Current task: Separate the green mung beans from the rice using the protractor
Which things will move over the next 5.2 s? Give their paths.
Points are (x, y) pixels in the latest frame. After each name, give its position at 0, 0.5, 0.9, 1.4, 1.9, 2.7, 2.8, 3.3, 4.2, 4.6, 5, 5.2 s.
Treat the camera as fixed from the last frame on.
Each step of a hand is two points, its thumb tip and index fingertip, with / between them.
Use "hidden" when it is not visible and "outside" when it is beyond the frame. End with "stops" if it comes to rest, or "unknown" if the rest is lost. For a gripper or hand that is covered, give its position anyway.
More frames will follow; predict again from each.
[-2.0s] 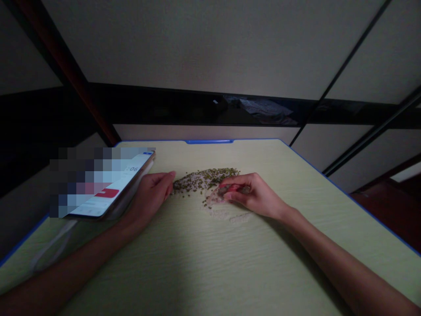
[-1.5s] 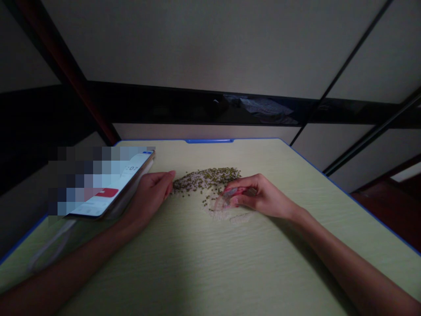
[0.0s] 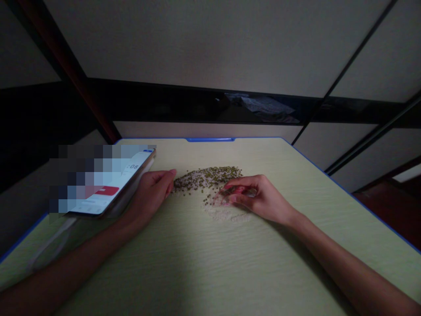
clear plastic protractor: (226, 197) (225, 193) (224, 197) (225, 192) (221, 195) (220, 195) (220, 196) (217, 194) (212, 193) (214, 190) (215, 185) (214, 183)
right hand: (231, 199)/(222, 192) (229, 195)/(221, 187) (229, 198)/(220, 192) (230, 195)/(222, 186) (228, 197)/(218, 191) (225, 197)/(216, 190) (225, 197)/(216, 190) (223, 197)/(214, 189) (218, 197)/(208, 189) (219, 194)/(211, 186) (217, 188)/(212, 180) (216, 186)/(212, 178)

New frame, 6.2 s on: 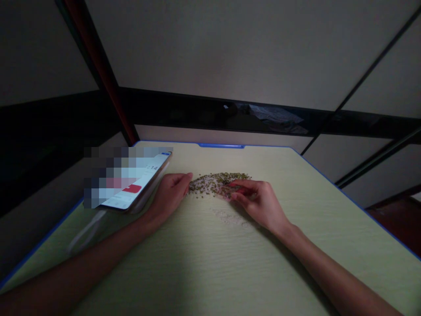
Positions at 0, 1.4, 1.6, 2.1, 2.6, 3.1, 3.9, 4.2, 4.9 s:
clear plastic protractor: (229, 191) (223, 187) (221, 188) (219, 190) (219, 190) (218, 188) (212, 194) (210, 194) (216, 187)
right hand: (234, 196)/(226, 187) (228, 192)/(220, 184) (226, 192)/(218, 184) (225, 194)/(216, 186) (223, 194)/(215, 186) (223, 192)/(216, 184) (217, 196)/(209, 189) (216, 196)/(206, 188) (220, 192)/(211, 184)

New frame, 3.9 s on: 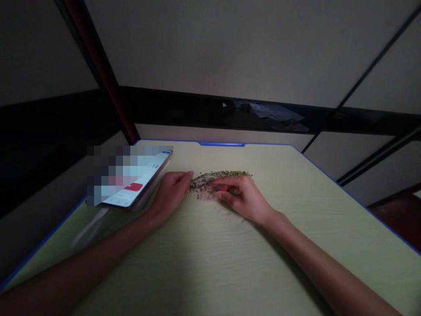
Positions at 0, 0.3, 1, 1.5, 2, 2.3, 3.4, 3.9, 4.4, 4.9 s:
clear plastic protractor: (213, 192) (211, 192) (217, 184) (211, 187) (209, 191) (208, 193) (204, 197) (204, 201) (196, 200) (209, 196)
right hand: (218, 193)/(210, 187) (217, 194)/(207, 186) (221, 189)/(212, 182) (216, 190)/(206, 185) (212, 194)/(205, 188) (212, 195)/(205, 190) (208, 198)/(198, 192) (209, 203)/(199, 197) (202, 201)/(190, 196) (212, 198)/(203, 193)

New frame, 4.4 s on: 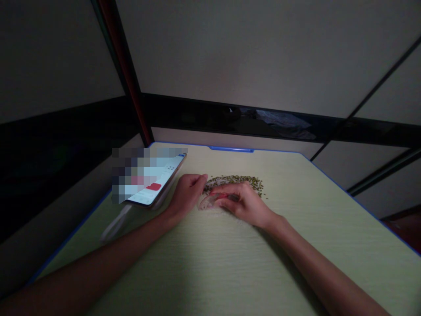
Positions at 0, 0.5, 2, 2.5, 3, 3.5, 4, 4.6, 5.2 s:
clear plastic protractor: (211, 201) (222, 198) (211, 202) (222, 193) (221, 195) (217, 197) (222, 194) (227, 189) (224, 189)
right hand: (217, 203)/(205, 197) (226, 200)/(216, 195) (218, 204)/(208, 197) (228, 197)/(219, 190) (228, 198)/(219, 190) (224, 200)/(213, 191) (229, 197)/(219, 190) (233, 195)/(224, 187) (230, 193)/(222, 185)

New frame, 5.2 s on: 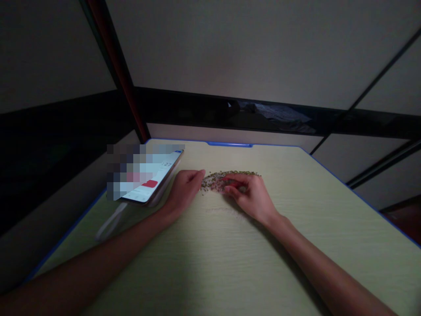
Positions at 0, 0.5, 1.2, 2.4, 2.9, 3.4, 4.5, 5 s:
right hand: (228, 189)/(220, 181) (226, 188)/(217, 180) (224, 190)/(214, 183) (223, 188)/(214, 183) (223, 188)/(214, 182) (222, 189)/(211, 184) (223, 189)/(213, 183) (220, 188)/(210, 183)

